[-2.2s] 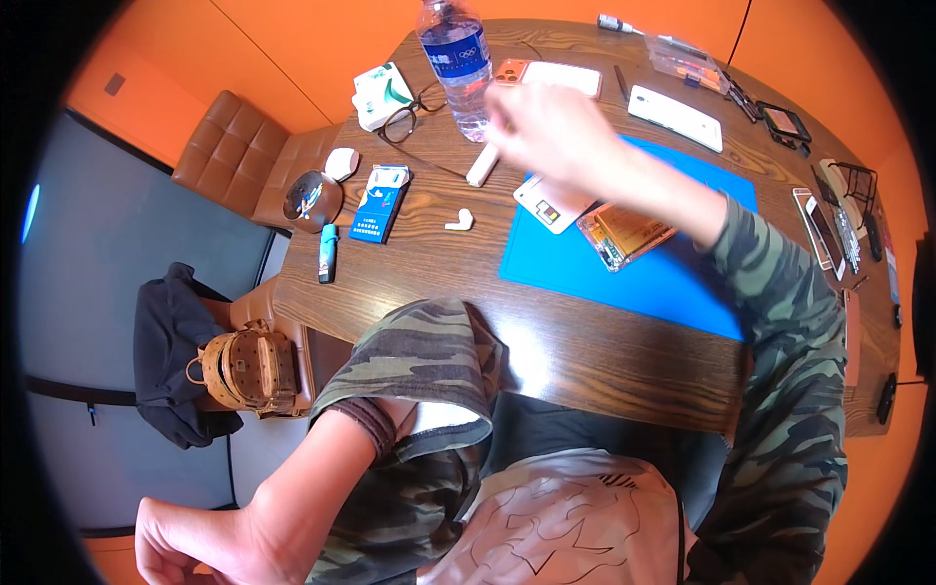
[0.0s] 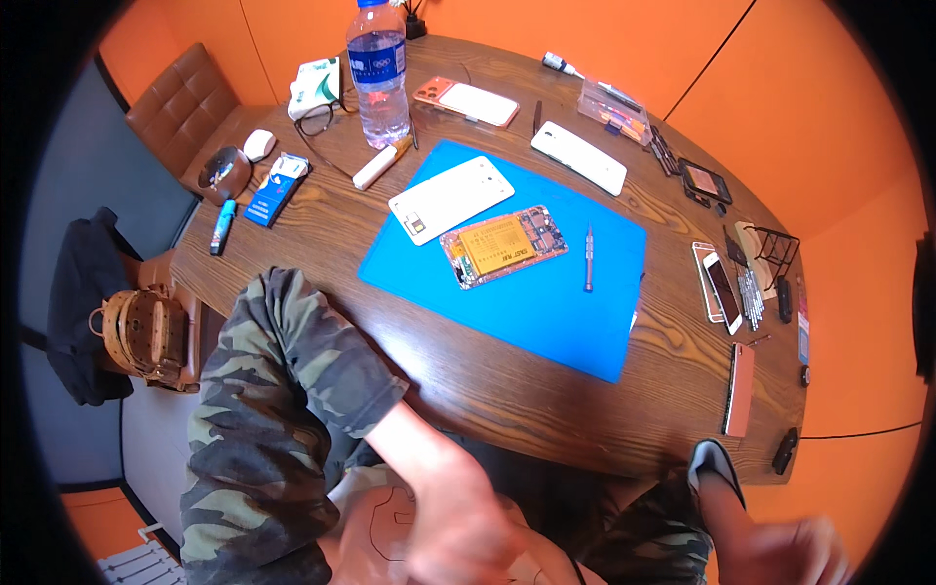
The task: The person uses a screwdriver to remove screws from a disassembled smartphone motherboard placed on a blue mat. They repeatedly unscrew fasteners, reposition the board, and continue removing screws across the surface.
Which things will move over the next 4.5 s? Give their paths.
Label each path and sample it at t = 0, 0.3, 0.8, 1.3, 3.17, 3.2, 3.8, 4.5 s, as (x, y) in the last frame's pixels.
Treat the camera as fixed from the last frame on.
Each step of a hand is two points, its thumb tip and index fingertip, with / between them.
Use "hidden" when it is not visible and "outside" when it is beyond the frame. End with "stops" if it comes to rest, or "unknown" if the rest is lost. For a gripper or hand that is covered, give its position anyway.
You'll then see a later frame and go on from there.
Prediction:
gray precision screwdriver: (589, 259) (589, 259) (587, 198) (570, 182) (574, 176) (574, 176) (581, 173) (596, 172)
gold battery cover sheet: (496, 244) (496, 244) (496, 244) (496, 244) (519, 245) (519, 246) (524, 234) (451, 200)
left hand: (470, 578)/(472, 560) (485, 499)/(488, 492) (455, 497)/(461, 487) (450, 497)/(455, 491) (519, 270)/(499, 229) (519, 271)/(498, 231) (526, 265)/(507, 217) (474, 198)/(445, 165)

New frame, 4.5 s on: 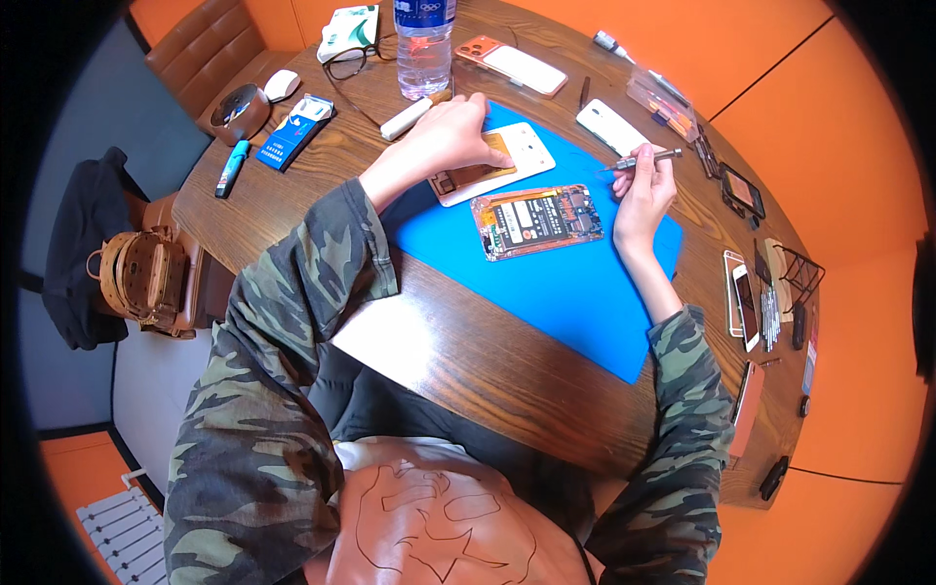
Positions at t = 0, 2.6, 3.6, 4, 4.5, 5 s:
gray precision screwdriver: (643, 159) (619, 164) (648, 195) (639, 243) (634, 238) (633, 239)
opened smartphone with exposed motherboard: (537, 221) (537, 221) (534, 250) (524, 270) stops
white phone back frame: (494, 161) (699, 217) stops
gold battery cover sheet: (484, 164) (699, 222) stops
thin orange flex cable: (519, 196) (519, 196) (519, 196) (519, 196) (514, 240) (520, 240)
right hand: (646, 145)/(627, 153) (625, 144)/(606, 157) (655, 174)/(636, 189) (651, 221)/(631, 234) (645, 213)/(625, 230) (646, 214)/(625, 232)

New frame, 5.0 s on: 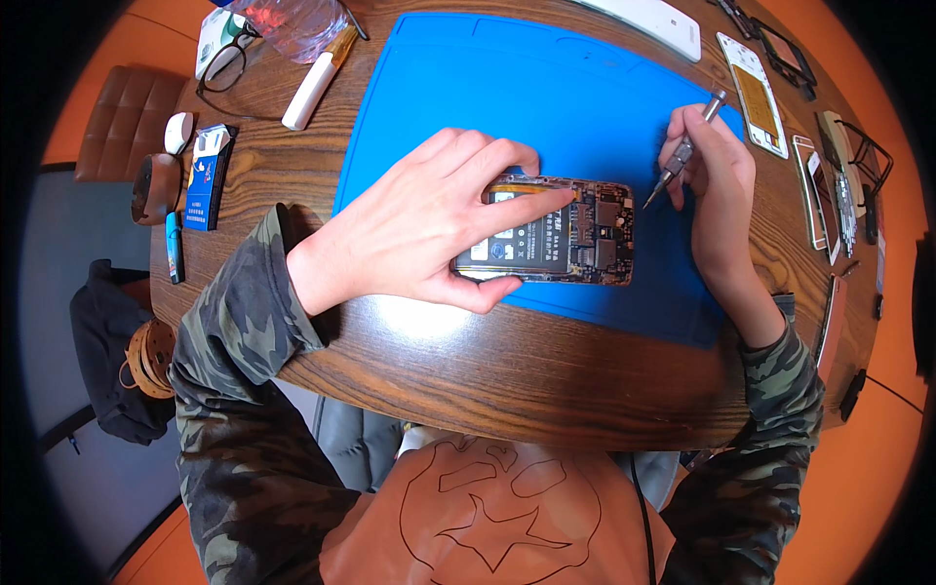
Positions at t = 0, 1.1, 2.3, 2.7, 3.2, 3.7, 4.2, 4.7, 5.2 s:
thin orange flex cable: (524, 187) (517, 182) (531, 177) (525, 98) (473, 210) (490, 179) (494, 182) (518, 207) (531, 186)
left hand: (506, 276)/(561, 195) (437, 192)/(539, 137) (553, 192)/(559, 168) (509, 108)/(514, 113) (476, 131)/(505, 114) (424, 194)/(427, 176) (441, 189)/(435, 179) (441, 198)/(441, 188) (455, 194)/(461, 175)

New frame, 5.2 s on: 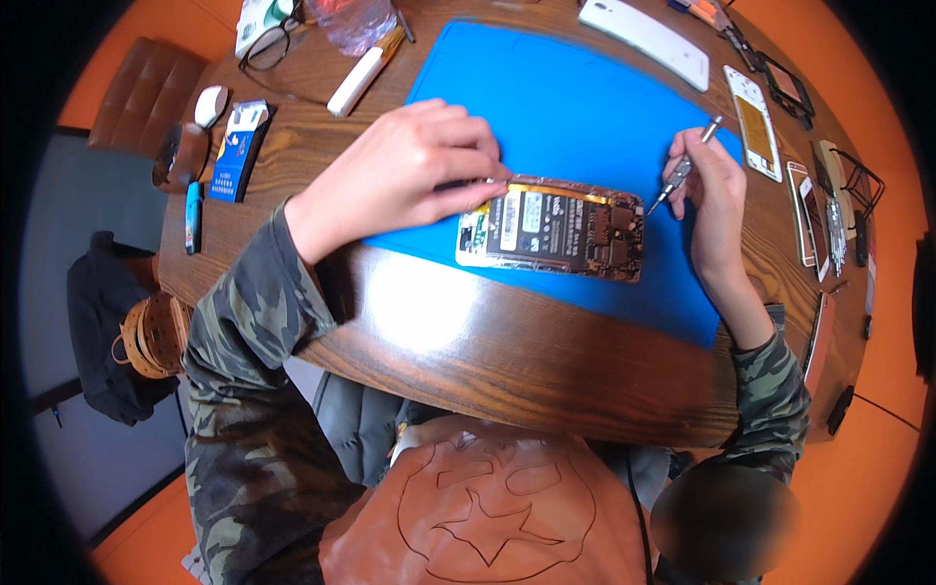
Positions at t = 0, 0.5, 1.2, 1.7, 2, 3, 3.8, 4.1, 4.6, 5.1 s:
gray precision screwdriver: (684, 165) (671, 160) (668, 150) (673, 141) (677, 148) (692, 168) (680, 171) (671, 158) (660, 160) (650, 153)
thin orange flex cable: (556, 190) (528, 64) hidden hidden hidden hidden hidden hidden hidden hidden
left hand: (485, 193)/(492, 176) (492, 92)/(490, 90) (391, 99)/(421, 73) (438, 377)/(435, 359) (436, 324)/(429, 301) (416, 365)/(408, 340) (425, 365)/(415, 340) (429, 359)/(420, 334) (437, 341)/(426, 317) (489, 476)/(508, 451)
right hand: (694, 131)/(671, 154) (680, 125)/(656, 149) (675, 121)/(654, 139) (651, 134)/(691, 91) (656, 139)/(703, 90) (670, 171)/(744, 102) (646, 182)/(675, 122) (651, 171)/(665, 119) (642, 153)/(659, 123) (634, 149)/(650, 126)

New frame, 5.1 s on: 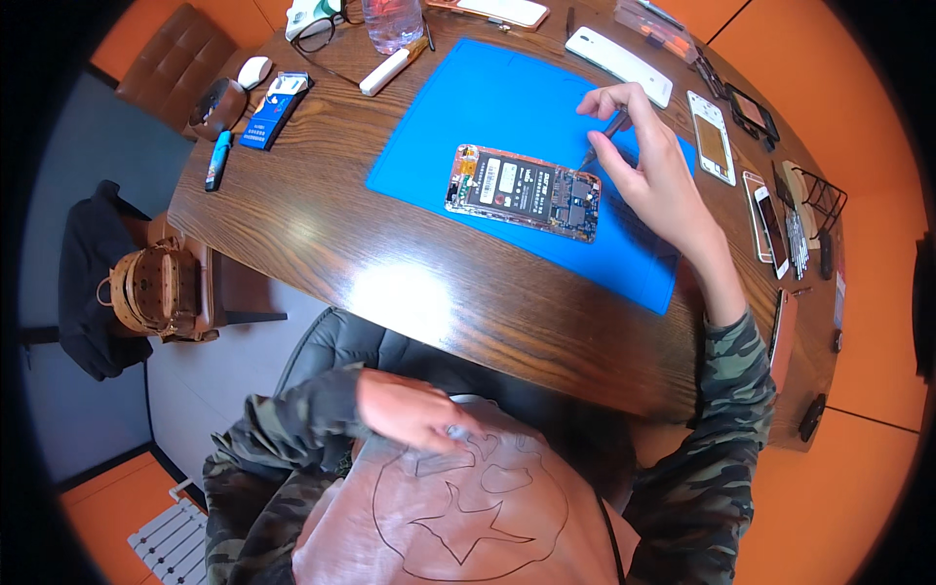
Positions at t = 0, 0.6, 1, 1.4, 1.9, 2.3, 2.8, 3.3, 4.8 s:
gray precision screwdriver: (604, 137) (609, 139) (609, 140) (609, 140) (609, 140) (607, 140) (605, 139) (607, 139) (659, 98)
left hand: (450, 442)/(471, 424) (546, 241)/(563, 161) (550, 237)/(555, 171) stops
right hand: (592, 135)/(604, 117) (589, 135)/(611, 114) (591, 131)/(617, 110) (605, 142)/(616, 122) (606, 139)/(616, 122) (601, 135)/(611, 118) (597, 132)/(609, 116) (597, 139)/(600, 103) (657, 84)/(657, 59)

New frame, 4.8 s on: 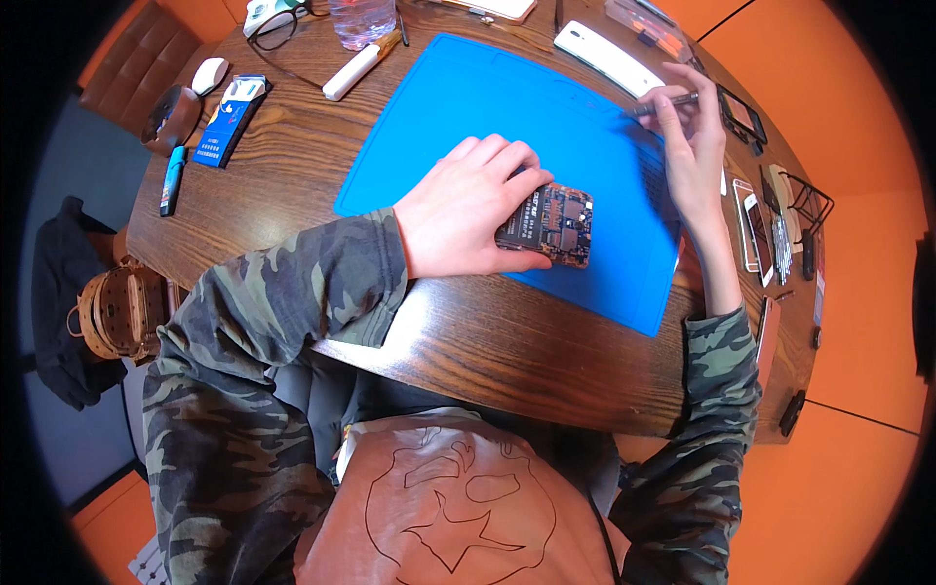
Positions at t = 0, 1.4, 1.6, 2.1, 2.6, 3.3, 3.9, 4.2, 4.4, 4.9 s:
gray precision screwdriver: (660, 107) (634, 169) (631, 166) (634, 175) (632, 174) (633, 170) (635, 169) (635, 170) (638, 168) (656, 156)
right hand: (660, 93)/(661, 65) (629, 158)/(642, 142) (624, 161)/(642, 152) (623, 168)/(632, 150) (622, 174)/(633, 156) (618, 170)/(631, 137) (620, 166)/(630, 133) (625, 171)/(631, 134) (628, 171)/(631, 132) (647, 159)/(643, 106)

